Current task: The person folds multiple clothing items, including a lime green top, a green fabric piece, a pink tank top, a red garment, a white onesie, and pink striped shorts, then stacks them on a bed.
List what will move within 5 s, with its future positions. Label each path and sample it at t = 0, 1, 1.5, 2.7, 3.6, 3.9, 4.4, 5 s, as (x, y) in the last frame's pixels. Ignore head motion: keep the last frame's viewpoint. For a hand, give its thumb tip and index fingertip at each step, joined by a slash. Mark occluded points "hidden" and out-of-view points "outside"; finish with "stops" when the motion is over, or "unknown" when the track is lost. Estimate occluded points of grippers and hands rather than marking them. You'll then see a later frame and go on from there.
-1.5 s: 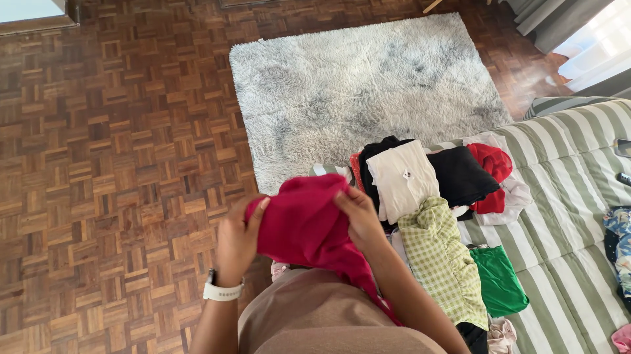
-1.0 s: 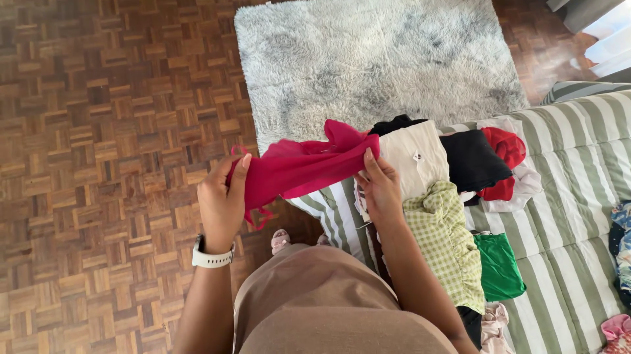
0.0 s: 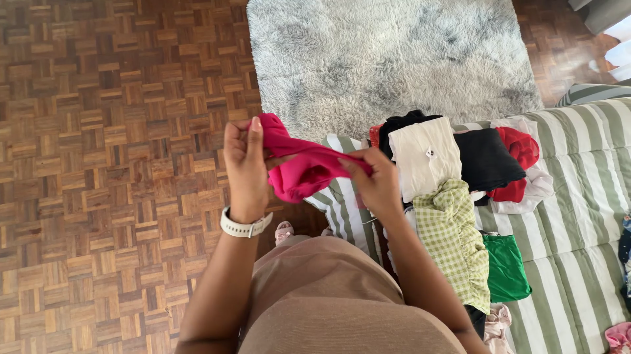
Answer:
magenta pink tank top: (302, 165) (312, 184) (301, 168) (316, 190) (312, 207) (306, 154) (303, 168) (297, 170)
left hand: (253, 123)/(259, 125) (315, 144)/(316, 150) (230, 141)/(232, 142) (225, 169)/(237, 146) (224, 189)/(239, 195) (196, 233)/(205, 123) (233, 144)/(250, 135) (194, 160)/(181, 148)
right hand: (344, 162)/(344, 159) (330, 191)/(325, 173) (388, 151)/(381, 144) (406, 183)/(384, 172) (400, 183)/(409, 190) (407, 181)/(400, 158) (367, 165)/(364, 144) (406, 180)/(390, 181)

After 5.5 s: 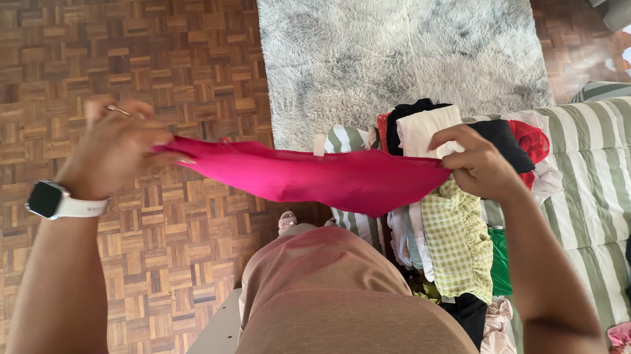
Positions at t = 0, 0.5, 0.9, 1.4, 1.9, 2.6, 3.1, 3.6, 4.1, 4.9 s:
magenta pink tank top: (311, 175) (302, 152) (311, 150) (333, 141) (336, 170) (337, 159) (351, 154) (339, 213) (376, 202) (437, 193)
left hand: (173, 161)/(171, 151) (167, 133)/(156, 126) (147, 105)/(143, 95) (328, 141)/(331, 122) (329, 149)/(341, 129) (300, 136)/(322, 120) (277, 134)/(295, 109) (293, 194)/(299, 194) (324, 191)/(322, 162) (391, 172)/(409, 135)
right hand: (454, 166)/(446, 169) (445, 139)/(463, 132) (479, 115)/(492, 101) (346, 134)/(357, 129) (346, 166)/(371, 124) (365, 167)/(372, 134) (414, 159)/(415, 119) (407, 208)/(396, 203) (427, 241)/(443, 221) (497, 237)/(526, 203)

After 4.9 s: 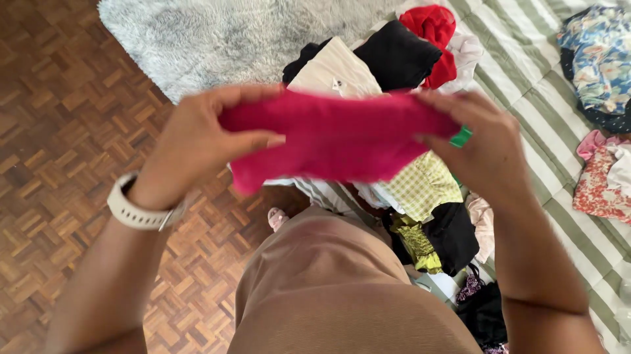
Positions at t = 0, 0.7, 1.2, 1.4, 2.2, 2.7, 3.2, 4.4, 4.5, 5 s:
magenta pink tank top: (337, 136) (331, 113) (381, 182) (469, 193) (473, 135) (531, 146) (527, 148) (462, 154) stops
left hand: (276, 145)/(275, 96) (224, 72)/(223, 65) (260, 145)/(273, 118) (430, 93)/(449, 67) (455, 100)/(448, 55) (475, 67)/(475, 30) (372, 116)/(367, 106) (342, 114)/(341, 111) (339, 118)/(338, 116) (334, 123)/(333, 121)
right hand: (417, 141)/(423, 96) (467, 50)/(470, 51) outside (454, 100)/(436, 72) (498, 141)/(464, 101) (576, 162)/(549, 141) (541, 181)/(534, 164) (444, 155)/(465, 141) (447, 150)/(469, 137) (448, 142)/(466, 133)

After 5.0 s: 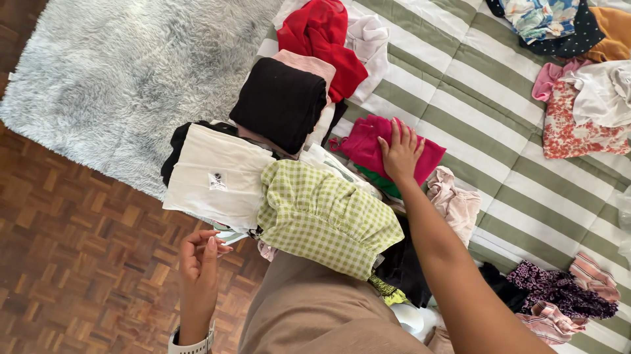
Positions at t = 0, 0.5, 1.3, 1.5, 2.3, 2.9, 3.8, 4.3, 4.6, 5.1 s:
red strappy garment: (322, 39) (322, 39) (162, 100) (104, 344) outside (171, 350) (151, 320) (75, 346) (105, 300) (87, 301)
left hand: (211, 242)/(214, 233) (199, 258)/(203, 250) (126, 305)/(151, 280) (102, 345)/(118, 310) outside outside outside outside (159, 348)/(142, 344) outside
right hand: (379, 139)/(395, 120) (357, 90)/(359, 86) (213, 219)/(193, 225) outside (161, 283)/(143, 268) outside (92, 329)/(86, 311) outside outside (20, 260)/outside

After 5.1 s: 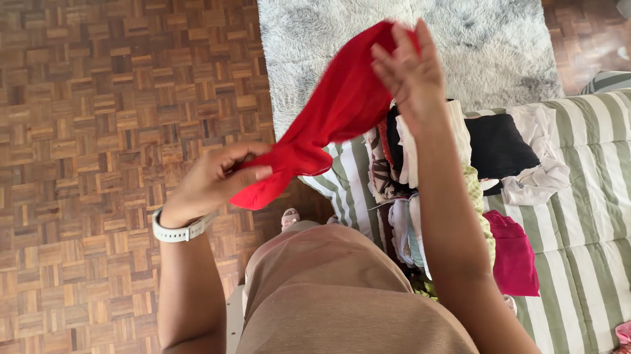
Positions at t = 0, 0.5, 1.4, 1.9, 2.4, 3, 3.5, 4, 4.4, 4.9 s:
red strappy garment: (330, 113) (302, 168) (289, 144) (297, 155) (274, 176) (285, 167) (292, 159) (300, 138) (294, 125) (332, 160)
left hand: (266, 173)/(272, 154) (262, 135)/(278, 141) (172, 166)/(190, 57) (225, 146)/(217, 76) (254, 121)/(243, 77) (262, 131)/(229, 73) (211, 103)/(162, 51) (223, 111)/(204, 68) (325, 142)/(332, 108) (276, 121)/(272, 105)
right hand: (399, 60)/(415, 30) (339, 133)/(329, 115) (348, 118)/(329, 139) (359, 112)/(322, 131) (294, 179)/(292, 163) (297, 170)/(295, 156) (337, 148)/(335, 136) (353, 134)/(352, 123) (320, 153)/(319, 139) (473, 139)/(472, 158)

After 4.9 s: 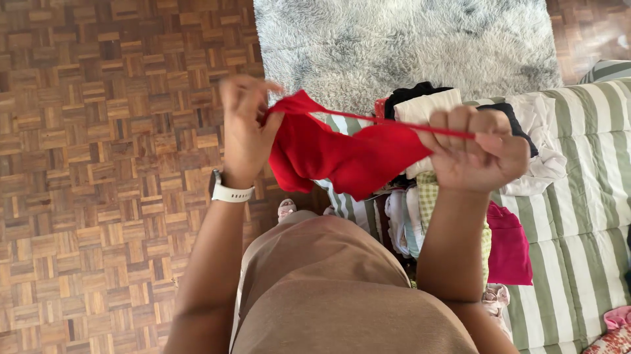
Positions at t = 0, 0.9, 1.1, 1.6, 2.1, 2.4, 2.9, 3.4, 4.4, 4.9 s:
red strappy garment: (335, 152) (336, 186) (334, 190) (349, 198) (345, 200) (351, 198) (336, 196) (305, 165) (282, 132) (297, 158)
left hand: (278, 111)/(275, 93) (313, 168)/(315, 160) (314, 168)/(318, 162) (340, 196)/(342, 182) (330, 218)/(310, 215) (274, 230)/(253, 218) (206, 239)/(191, 236) (219, 162)/(192, 163) (216, 107)/(201, 93) (236, 114)/(225, 108)
right hand: (483, 135)/(480, 154) (387, 163)/(372, 175) (363, 190)/(357, 175) (357, 185)/(354, 185) (373, 183)/(368, 195) (468, 188)/(449, 191) (464, 175)/(450, 175) (383, 207)/(384, 199) (354, 180)/(356, 156) (360, 169)/(362, 148)

